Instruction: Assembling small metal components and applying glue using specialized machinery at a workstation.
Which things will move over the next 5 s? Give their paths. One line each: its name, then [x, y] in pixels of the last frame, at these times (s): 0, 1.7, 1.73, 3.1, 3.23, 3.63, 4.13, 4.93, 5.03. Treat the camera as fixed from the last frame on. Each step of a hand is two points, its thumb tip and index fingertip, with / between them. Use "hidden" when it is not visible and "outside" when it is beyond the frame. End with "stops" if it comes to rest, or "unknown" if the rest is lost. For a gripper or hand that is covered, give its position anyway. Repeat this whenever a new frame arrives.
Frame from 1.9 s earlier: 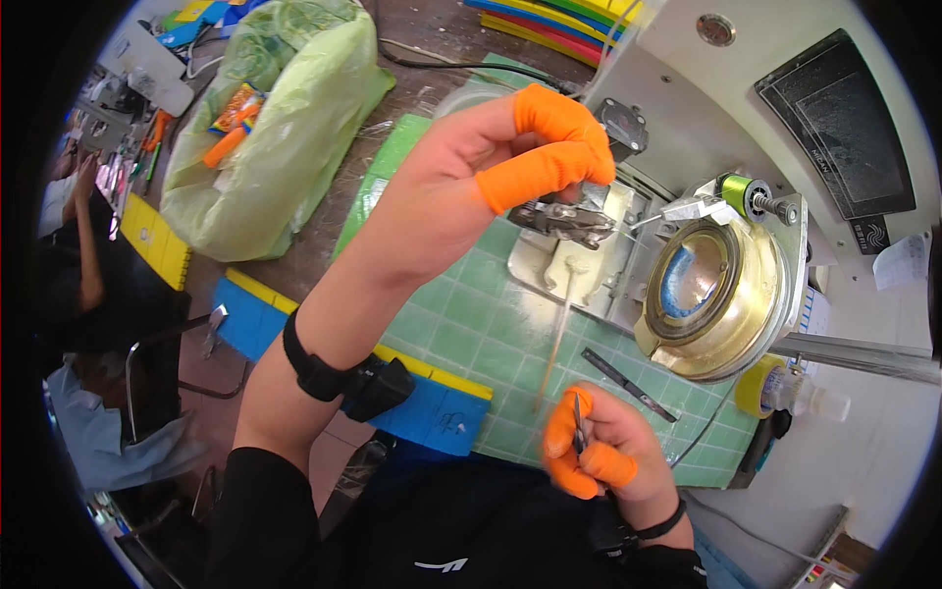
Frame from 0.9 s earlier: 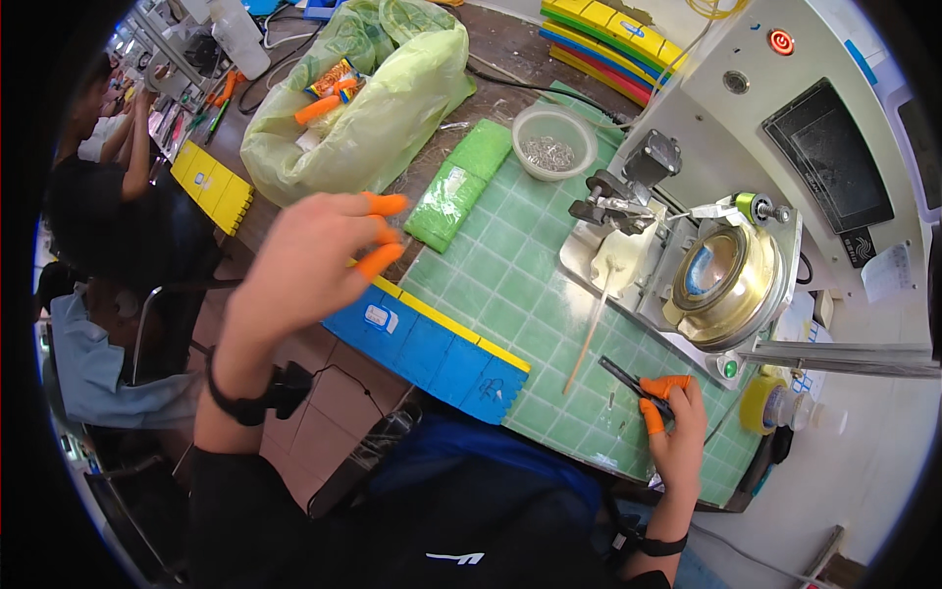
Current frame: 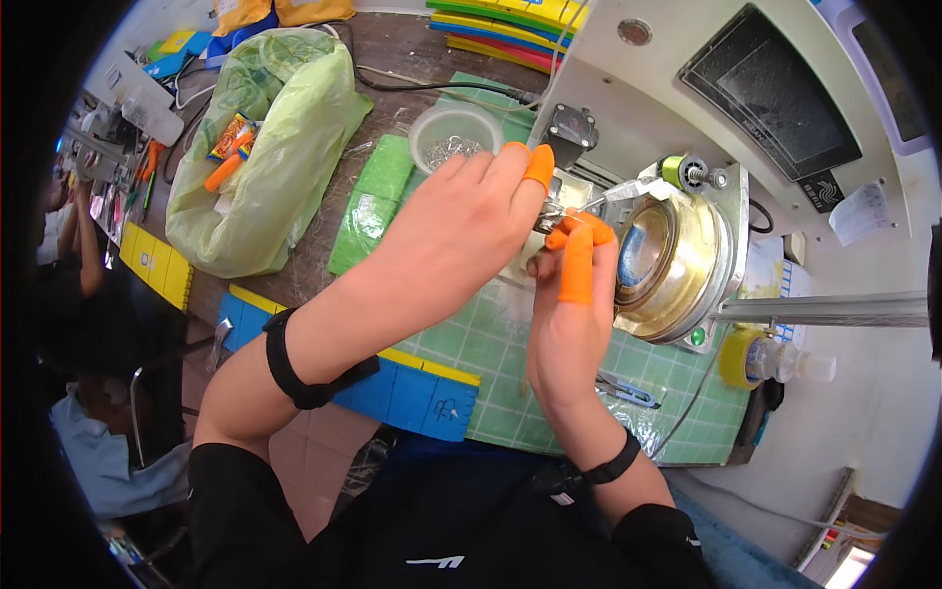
white glue bottle with green nozzle: [815, 367] [815, 367] [815, 367] [861, 403] [898, 419] [798, 266] [749, 252] [743, 274] [746, 307]
left hand: [493, 225]/[527, 180] [555, 228]/[563, 201] [554, 230]/[563, 203] [567, 270]/[563, 250] [565, 272]/[559, 248] [576, 270]/[571, 246] [572, 275]/[570, 246] [578, 280]/[576, 251] [558, 268]/[553, 247]
right hand: [576, 240]/[565, 215] [577, 230]/[578, 215] [576, 230]/[578, 215] [866, 403]/[874, 383] [900, 433]/[911, 395] [879, 282]/[823, 203] [824, 259]/[795, 193] [803, 315]/[775, 239] [740, 391]/[709, 323]

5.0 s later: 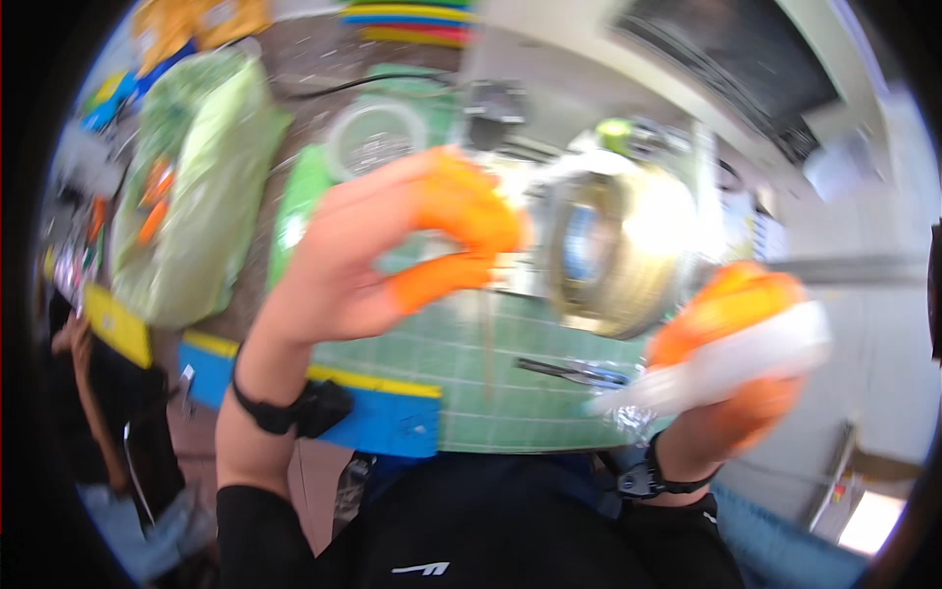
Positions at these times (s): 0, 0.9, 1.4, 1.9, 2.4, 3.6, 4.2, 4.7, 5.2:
black metal tweezers: [562, 371] [562, 371] [562, 371] [573, 381] [716, 430] [400, 365] [694, 348] [599, 400] [618, 426]
white glue bottle with green nozzle: [729, 364] [802, 325] stops
left hand: [488, 271]/[476, 250] [417, 235]/[414, 221] [477, 247]/[472, 230] [478, 253]/[476, 233] [491, 265]/[480, 247] [492, 269]/[479, 242] [497, 274]/[479, 249] [485, 280]/[471, 265] [525, 276]/[541, 274]
right hand: [721, 416]/[677, 322] [802, 339]/[811, 326] [593, 386]/[593, 363] [598, 397]/[597, 379] [747, 413]/[774, 395] [603, 287]/[631, 247] [771, 283]/[747, 230] [609, 403]/[620, 383] [729, 321]/[742, 318]

